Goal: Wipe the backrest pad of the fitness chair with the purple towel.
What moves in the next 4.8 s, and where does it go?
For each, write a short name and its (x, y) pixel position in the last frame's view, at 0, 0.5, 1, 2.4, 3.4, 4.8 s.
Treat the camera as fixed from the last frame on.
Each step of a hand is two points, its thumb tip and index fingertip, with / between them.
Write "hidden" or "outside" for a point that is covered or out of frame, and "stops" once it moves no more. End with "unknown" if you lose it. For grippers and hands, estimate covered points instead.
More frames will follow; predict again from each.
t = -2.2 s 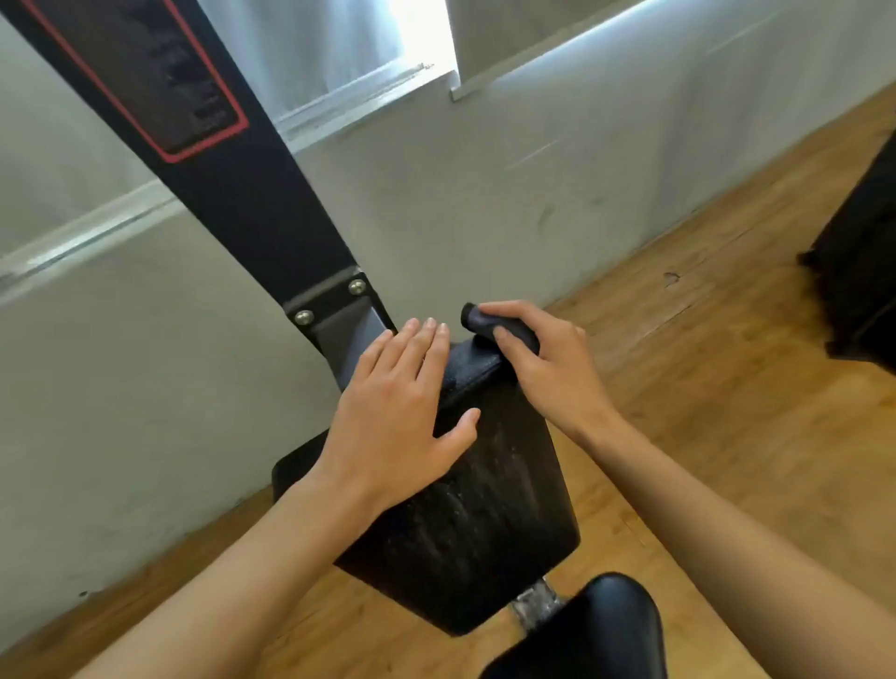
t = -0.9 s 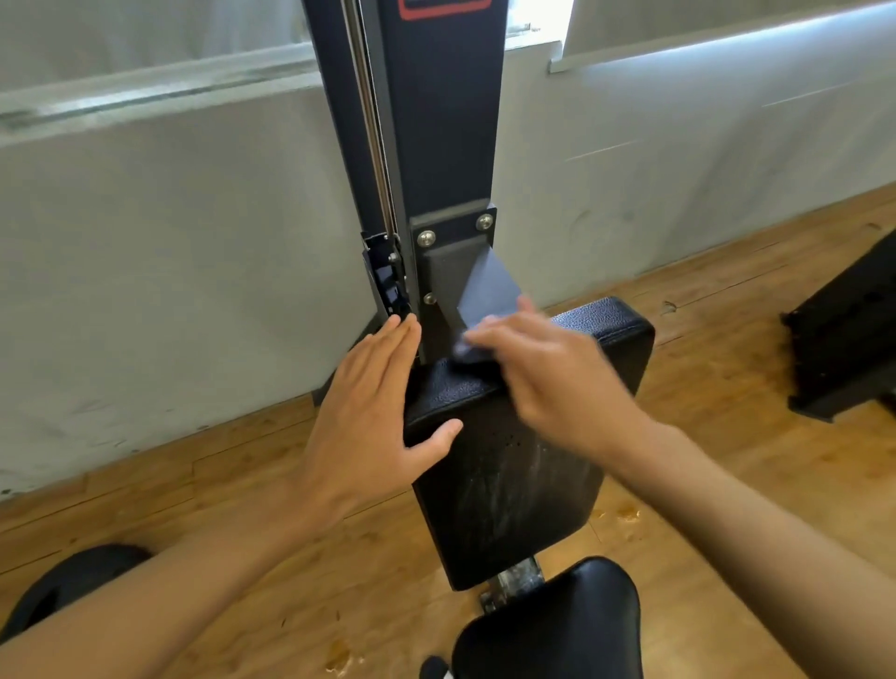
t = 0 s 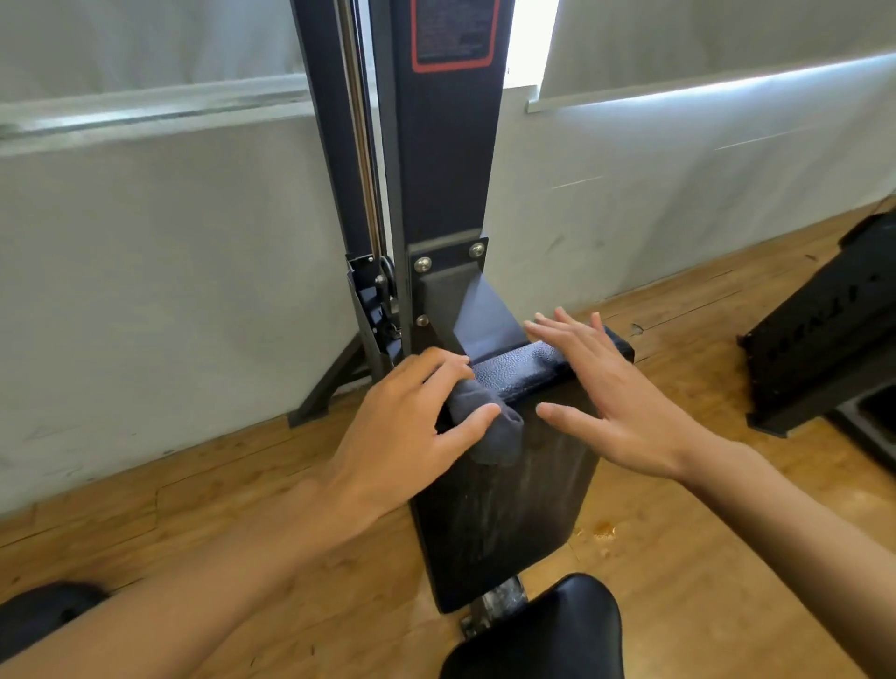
dark grey and purple towel: (487, 419) (420, 399) (388, 407) (374, 439) (372, 444) (391, 451)
left hand: (493, 402)/(476, 377) (442, 415)/(446, 380) (403, 401)/(388, 359) (375, 424)/(365, 392) (372, 438)/(369, 405) (376, 433)/(398, 416)
right hand: (534, 399)/(523, 322) (482, 380)/(462, 327) (458, 401)/(425, 364) (428, 437)/(391, 379) (431, 438)/(386, 384) (429, 435)/(406, 377)

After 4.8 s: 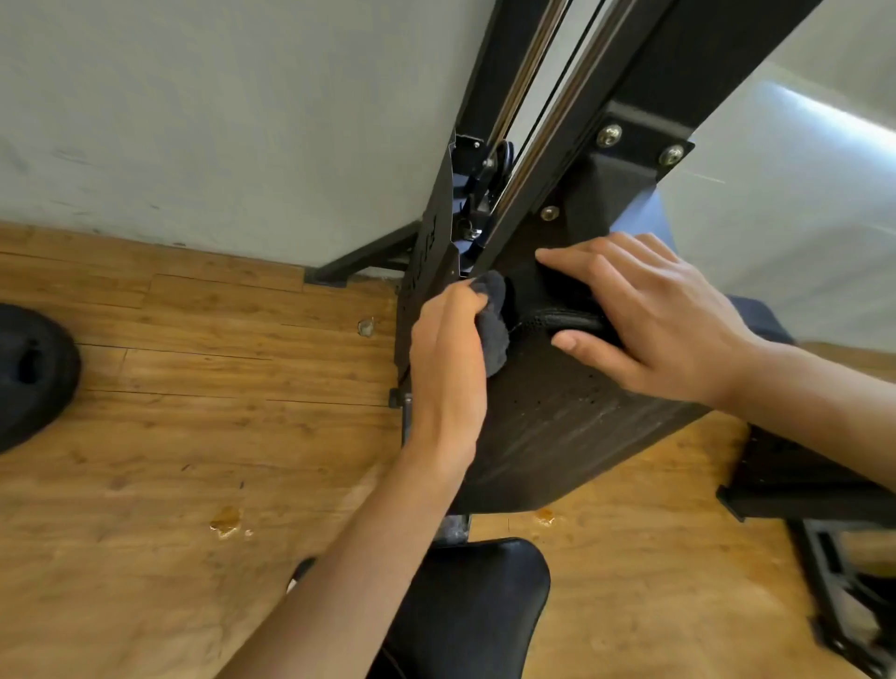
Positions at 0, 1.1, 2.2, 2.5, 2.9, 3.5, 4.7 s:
dark grey and purple towel: (490, 322) (462, 360) (450, 350) (464, 300) (470, 299) (452, 334) (465, 357)
left hand: (494, 290)/(508, 290) (470, 331)/(475, 310) (463, 329)/(485, 347) (478, 284)/(495, 297) (479, 276)/(505, 280) (465, 321)/(482, 316) (456, 346)/(475, 325)
right hand: (553, 323)/(546, 249) (537, 329)/(524, 249) (526, 327)/(510, 247) (523, 325)/(508, 247) (523, 325)/(509, 242) (525, 325)/(506, 233) (527, 325)/(498, 240)

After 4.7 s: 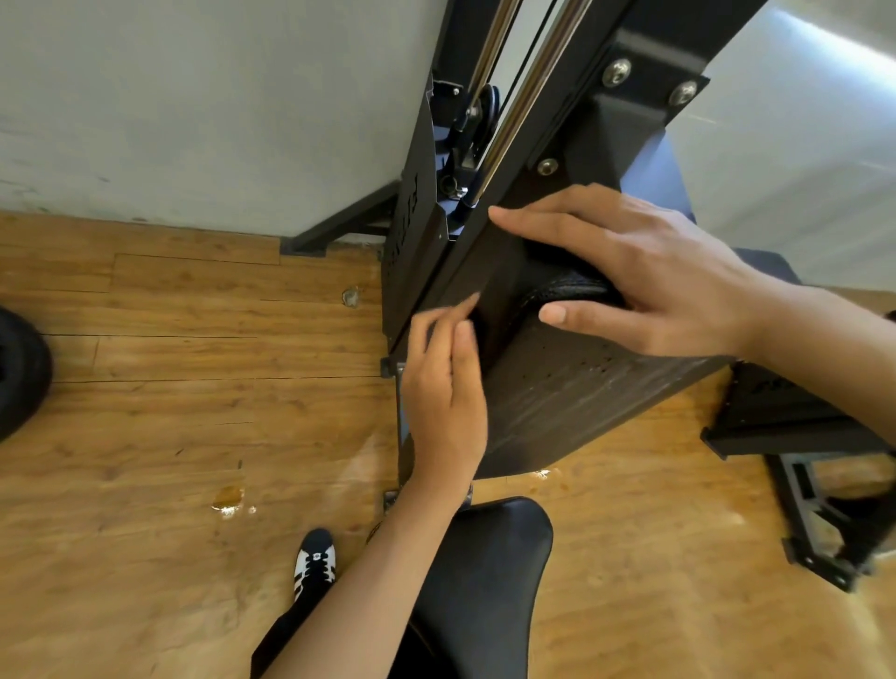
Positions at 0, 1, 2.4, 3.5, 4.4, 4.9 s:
dark grey and purple towel: (469, 333) (420, 404) (394, 442) (437, 384) (494, 251) (398, 431)
left hand: (459, 323)/(477, 297) (427, 394)/(440, 378) (403, 432)/(409, 425) (441, 367)/(451, 340) (505, 235)/(506, 197) (405, 422)/(414, 410)
right hand: (542, 298)/(503, 202) (541, 295)/(508, 196) (537, 295)/(511, 206) (540, 296)/(509, 205) (537, 296)/(524, 160) (539, 295)/(521, 171)

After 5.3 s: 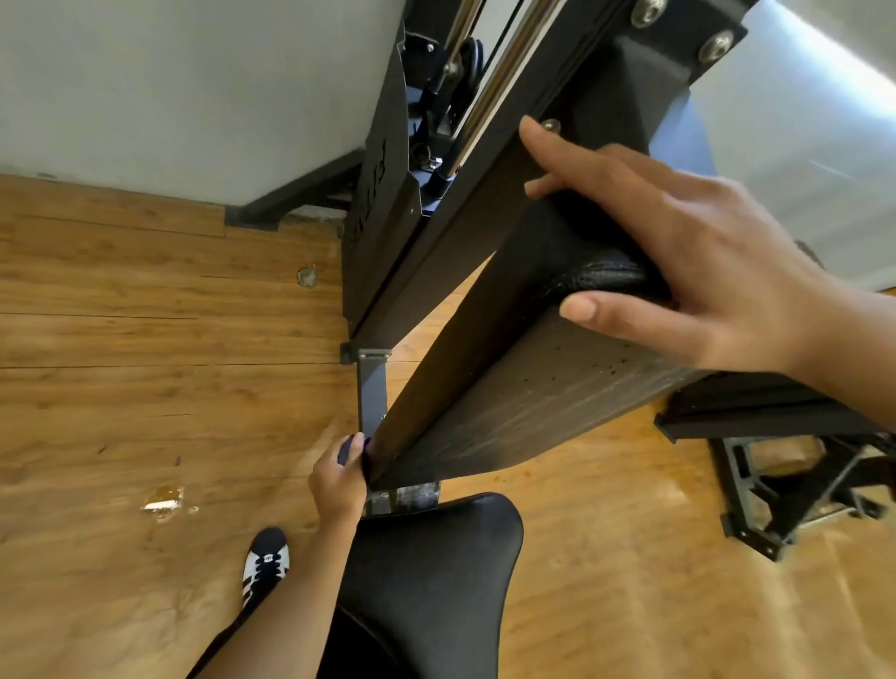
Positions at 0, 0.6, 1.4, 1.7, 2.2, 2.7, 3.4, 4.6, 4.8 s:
dark grey and purple towel: (349, 449) (373, 405) (497, 267) (515, 228) (375, 430) (355, 461) (466, 256) outside (803, 394)
left hand: (364, 431)/(373, 436) (381, 386)/(388, 380) (522, 236)/(526, 217) (528, 196)/(540, 179) (373, 422)/(390, 410) (364, 452)/(379, 442) (463, 244)/(495, 216) outside (830, 360)/(825, 297)
right hand: (563, 291)/(538, 136) (567, 279)/(534, 132) (564, 284)/(534, 132) (562, 283)/(535, 125) (567, 286)/(538, 139) (569, 281)/(546, 143) (572, 274)/(550, 127) outside (803, 365)/(840, 373)

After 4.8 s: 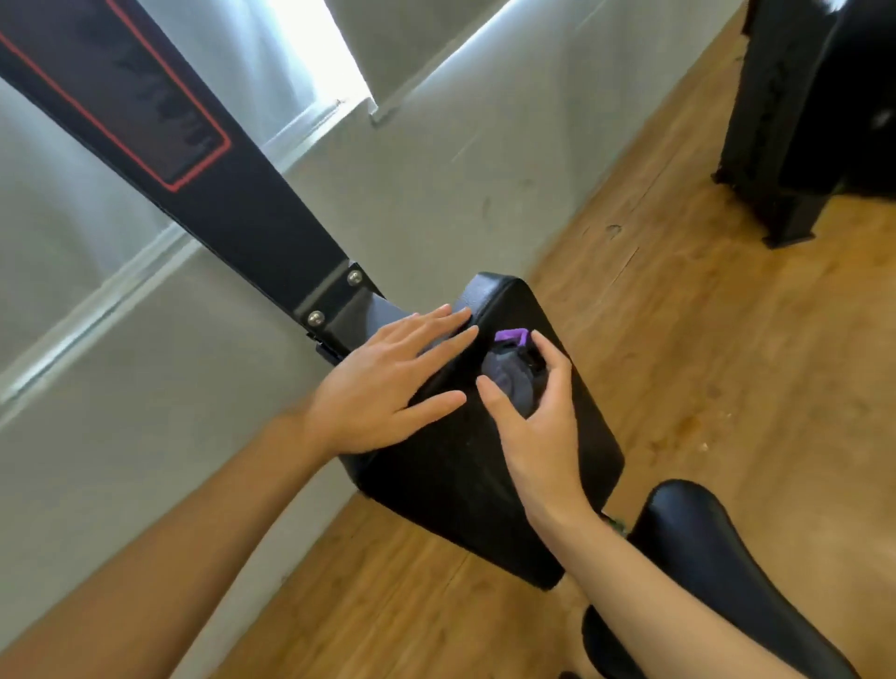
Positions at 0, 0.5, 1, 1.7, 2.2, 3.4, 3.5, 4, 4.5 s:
dark grey and purple towel: (512, 371) (487, 363) (495, 347) (503, 317) (517, 304) (451, 447) (452, 449) (454, 458) (476, 411)
left hand: (465, 383)/(474, 322) (454, 382)/(465, 321) (446, 401)/(455, 332) (434, 388)/(452, 333) (429, 387)/(450, 333) (425, 381)/(449, 337) (429, 384)/(451, 333) (442, 398)/(452, 334) (443, 398)/(450, 336)
right hand: (479, 378)/(528, 329) (462, 362)/(513, 320) (487, 353)/(526, 313) (489, 331)/(518, 297) (499, 320)/(520, 290) (427, 456)/(462, 414) (433, 453)/(464, 410) (432, 468)/(465, 428) (450, 429)/(484, 388)

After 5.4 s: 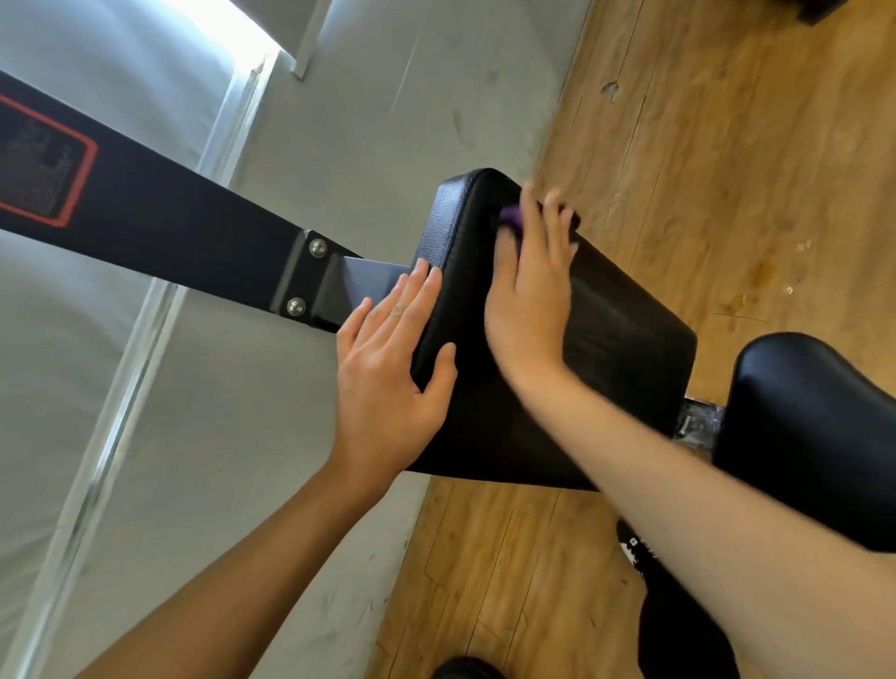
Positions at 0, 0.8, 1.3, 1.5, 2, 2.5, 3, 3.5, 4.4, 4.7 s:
dark grey and purple towel: (528, 221) (501, 271) (506, 218) (479, 404) (489, 363) (483, 320) (520, 200) (546, 215) (491, 435) (542, 200)
left hand: (446, 339)/(428, 269) (439, 341)/(429, 270) (428, 342)/(428, 274) (430, 339)/(427, 273) (423, 340)/(427, 277) (420, 341)/(425, 276) (423, 340)/(423, 274) (454, 345)/(444, 282) (451, 339)/(442, 284) (446, 339)/(439, 285)
right hand: (507, 228)/(529, 186) (481, 293)/(517, 238) (491, 240)/(514, 194) (454, 421)/(472, 357) (474, 376)/(483, 322) (462, 335)/(479, 283) (514, 211)/(527, 154) (523, 216)/(540, 165) (452, 455)/(462, 393) (521, 207)/(541, 161)

